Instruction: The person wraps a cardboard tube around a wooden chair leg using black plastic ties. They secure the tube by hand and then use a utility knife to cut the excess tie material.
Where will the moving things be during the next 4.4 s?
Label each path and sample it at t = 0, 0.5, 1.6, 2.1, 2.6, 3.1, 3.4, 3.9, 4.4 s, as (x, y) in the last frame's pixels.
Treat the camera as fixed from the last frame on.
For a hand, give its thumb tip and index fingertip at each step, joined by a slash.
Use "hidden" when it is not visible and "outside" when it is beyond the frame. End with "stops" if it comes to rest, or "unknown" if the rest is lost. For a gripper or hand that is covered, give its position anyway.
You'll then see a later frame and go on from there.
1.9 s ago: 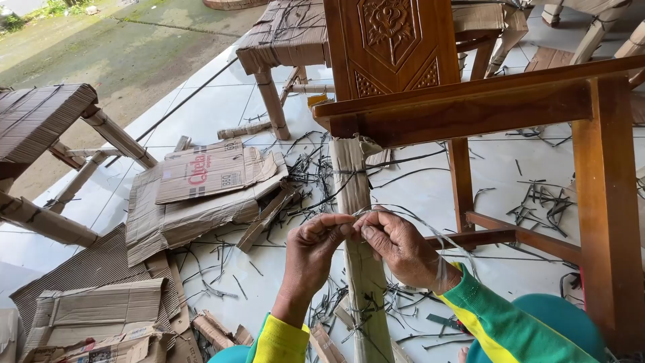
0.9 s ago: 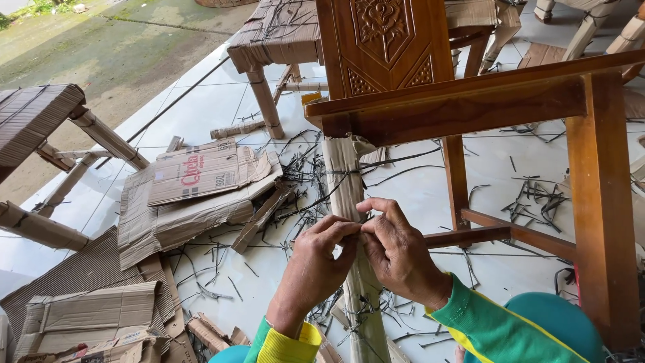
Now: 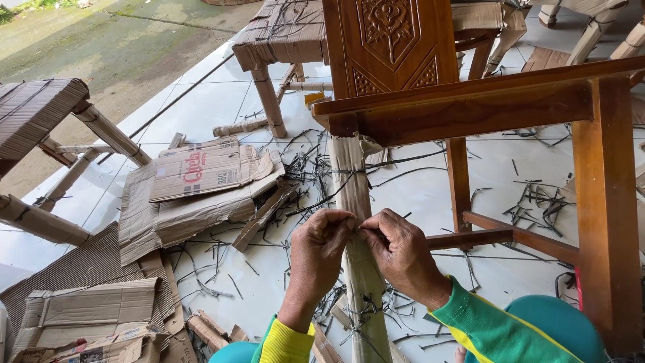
left hand: (353, 222)/(353, 220) (346, 230)/(326, 198) (345, 237)/(334, 216) (346, 240)/(345, 222) (343, 231)/(337, 230) (353, 249)/(350, 230) (352, 238)/(350, 238) (336, 232)/(338, 248) (343, 233)/(347, 243)
right hand: (363, 230)/(362, 232) (357, 229)/(360, 227) (354, 230)/(349, 222) (359, 236)/(353, 237) (360, 225)/(354, 229) (364, 225)/(358, 229) (361, 227)/(359, 230) (378, 229)/(381, 231) (380, 220)/(386, 232)

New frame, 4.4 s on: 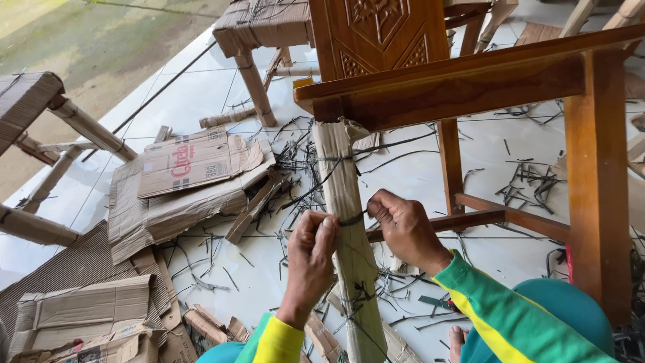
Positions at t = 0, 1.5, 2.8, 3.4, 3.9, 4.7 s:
red utility knife: (441, 304) (441, 304) (478, 249) (393, 251) (395, 267) (455, 240)
left hand: (331, 221)/(336, 231) (322, 225)/(324, 229) (371, 223)/(366, 218) (418, 258)/(407, 256) (418, 269)/(403, 259) (375, 239)/(374, 232)
right hand: (369, 206)/(377, 219) (472, 318)/(471, 307) (478, 270)/(458, 264) (397, 283)/(390, 251) (458, 313)/(431, 237) (439, 261)/(421, 259)

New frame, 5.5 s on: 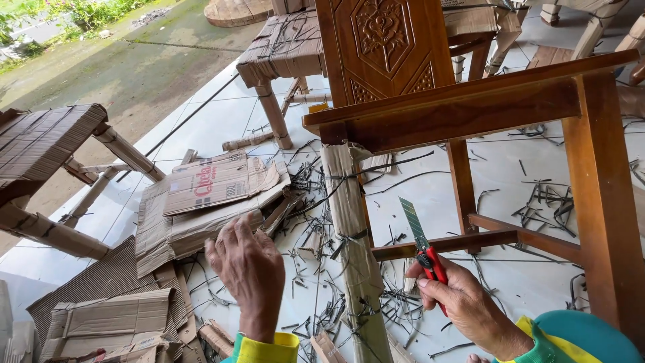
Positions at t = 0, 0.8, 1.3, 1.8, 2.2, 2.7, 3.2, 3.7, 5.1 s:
red utility knife: (425, 257) (419, 257) (410, 262) (403, 258) (389, 274) (368, 272) (364, 273) (382, 247) (424, 221)
black plastic tie: (342, 177) (342, 177) (342, 177) (342, 177) (342, 177) (342, 177) (342, 177) (342, 179) (359, 165)
left hand: (260, 236)/(251, 216) (349, 244)/(342, 248) (355, 247)/(355, 238) (338, 253)/(335, 243) (333, 252)/(334, 260) (335, 252)/(334, 262) (333, 251)/(334, 259) (335, 202)/(328, 183) (366, 166)/(358, 168)
right hand: (424, 277)/(408, 278) (419, 279)/(405, 278) (408, 283)/(396, 278) (404, 278)/(394, 278) (392, 294)/(392, 276) (369, 289)/(371, 289) (364, 291)/(374, 300) (379, 261)/(385, 278) (416, 232)/(405, 244)

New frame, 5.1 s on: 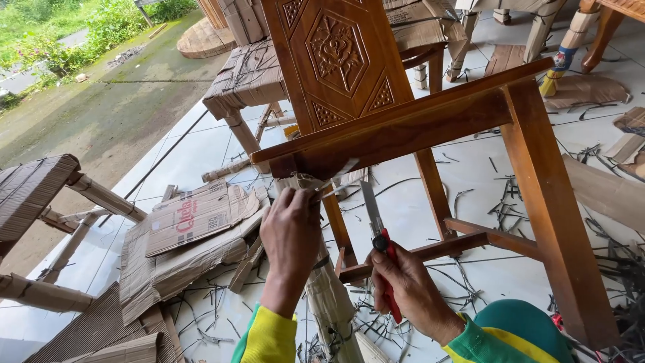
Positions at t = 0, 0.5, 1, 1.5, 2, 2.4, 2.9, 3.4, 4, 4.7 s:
red utility knife: (381, 242) (333, 250) (331, 248) (413, 272) (395, 320) outside (383, 347) (390, 332) outside outside
black plastic tie: (317, 192) (297, 223) (297, 206) stops
left hand: (317, 195)/(311, 197) (286, 206)/(287, 210) (247, 214)/(246, 223) outside/(317, 336) outside outside outside (336, 346)/(318, 322) (318, 362)/(312, 355) (311, 362)/(301, 358)
right hand: (373, 254)/(366, 267) (327, 263)/(329, 279) (325, 256)/(323, 272) (410, 284)/(406, 297) (400, 340)/(398, 347) outside outside (390, 350)/(386, 354) outside outside

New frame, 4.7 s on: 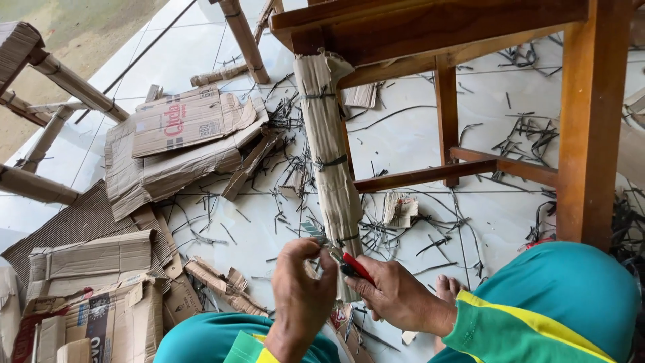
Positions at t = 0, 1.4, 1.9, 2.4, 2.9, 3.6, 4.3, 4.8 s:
red utility knife: (348, 264) (442, 248) (455, 248) stops
curled cardboard strip: (407, 333) (407, 333) (407, 333) (419, 247) (509, 253) (480, 177) (506, 201) (492, 204)
left hand: (325, 252)/(316, 246) (329, 234)/(306, 212) (333, 220)/(310, 205) (319, 202)/(303, 183) (479, 278)/(469, 227) (408, 204)/(409, 202) (426, 221)/(414, 226) (408, 210)/(399, 207)
right hand: (345, 278)/(359, 289) (449, 258)/(451, 256) (413, 261)/(420, 252) (418, 262)/(421, 268) (475, 239)/(450, 218) (428, 221)/(409, 201) (452, 188)/(453, 184) (464, 192)/(462, 175)

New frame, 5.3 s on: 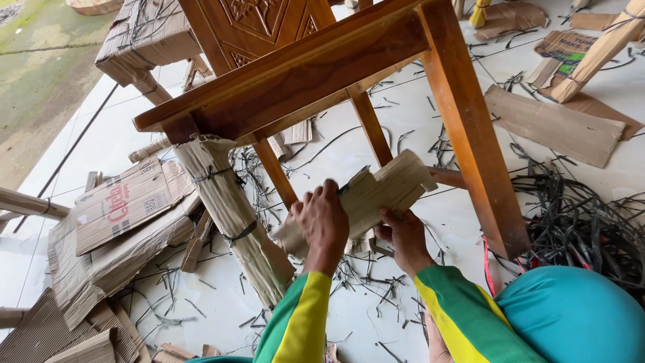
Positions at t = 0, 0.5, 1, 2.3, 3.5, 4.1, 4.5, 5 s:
left hand: (332, 198)/(337, 196) (366, 221)/(350, 197) (372, 213)/(358, 196) (350, 215)/(350, 207) (360, 218)/(358, 200) (358, 202)/(356, 191) (358, 217)/(357, 194) (360, 215)/(357, 204)
right hand: (380, 209)/(386, 213) (372, 206)/(376, 213) (387, 202)/(383, 209) (385, 189)/(388, 186) (378, 198)/(376, 194) (362, 199)/(366, 199) (366, 199)/(368, 196) (362, 195)/(371, 191)

